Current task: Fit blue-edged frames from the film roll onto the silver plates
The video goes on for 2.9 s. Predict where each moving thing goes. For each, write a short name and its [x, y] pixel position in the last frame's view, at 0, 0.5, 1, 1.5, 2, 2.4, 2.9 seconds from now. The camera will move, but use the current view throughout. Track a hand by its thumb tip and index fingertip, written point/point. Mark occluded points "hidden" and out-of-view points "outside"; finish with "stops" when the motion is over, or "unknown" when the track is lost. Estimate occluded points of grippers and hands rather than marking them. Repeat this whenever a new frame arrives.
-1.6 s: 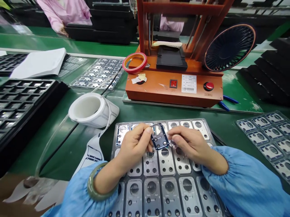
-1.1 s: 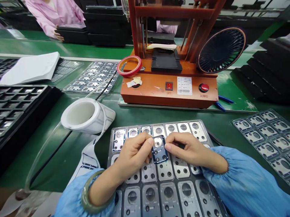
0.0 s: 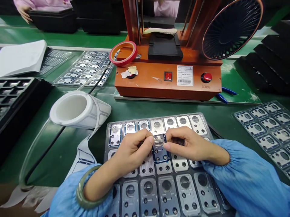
silver plate with blue edging: [160, 149] [158, 149] [154, 134] [153, 136] [156, 129] [155, 131] [160, 129]
left hand: [152, 138]/[152, 148] [151, 138]/[152, 145] [146, 127]/[145, 130] [149, 126]/[150, 123] [146, 126]/[148, 124] [146, 126]/[148, 127] [150, 126]/[147, 125]
right hand: [163, 147]/[171, 150] [161, 146]/[166, 150] [165, 142]/[168, 147] [165, 143]/[157, 137] [164, 136]/[157, 133] [160, 140]/[158, 131] [163, 134]/[158, 122]

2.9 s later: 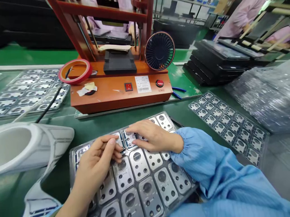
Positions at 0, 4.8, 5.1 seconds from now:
right hand: [133, 142]/[126, 132] [194, 157]/[197, 151] [193, 157]/[198, 152]

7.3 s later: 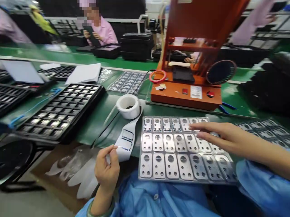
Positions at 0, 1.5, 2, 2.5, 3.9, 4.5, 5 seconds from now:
thin blue-edged frame: [124, 145] hidden hidden [183, 124] [175, 140] [199, 115] [191, 116]

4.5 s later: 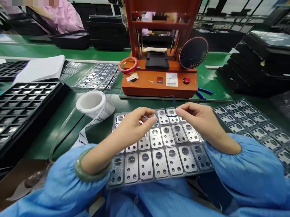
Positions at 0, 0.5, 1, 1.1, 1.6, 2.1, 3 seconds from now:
thin blue-edged frame: [170, 107] [165, 108] [164, 110] [164, 111] [163, 116] stops
left hand: [157, 119]/[156, 116] [163, 109]/[159, 114] [163, 112]/[159, 116] [162, 113]/[159, 117] [161, 119]/[159, 123] stops
right hand: [176, 111]/[176, 114] [170, 107]/[171, 111] [170, 110]/[171, 114] [170, 111]/[170, 114] [169, 116]/[170, 120] stops

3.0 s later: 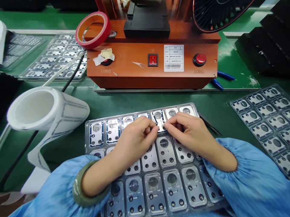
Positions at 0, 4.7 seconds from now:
right hand: [167, 124]/[168, 130] [184, 140]/[179, 126]

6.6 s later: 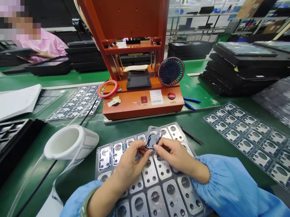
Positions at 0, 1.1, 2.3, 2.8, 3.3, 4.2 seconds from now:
silver plate with holes: [153, 139] [152, 139] [149, 150] [153, 163] [162, 170] [161, 168]
thin blue-edged frame: [152, 141] [152, 140] [149, 151] [153, 165] [162, 172] [161, 169]
left hand: [148, 151]/[147, 146] [147, 149]/[144, 135] [148, 145]/[146, 147] [154, 150]/[146, 153] [157, 152]/[151, 155] [162, 155]/[153, 159]
right hand: [155, 146]/[159, 154] [153, 148]/[156, 154] [154, 145]/[157, 150] [154, 156]/[157, 160] [162, 162]/[167, 165] [156, 162]/[159, 160]

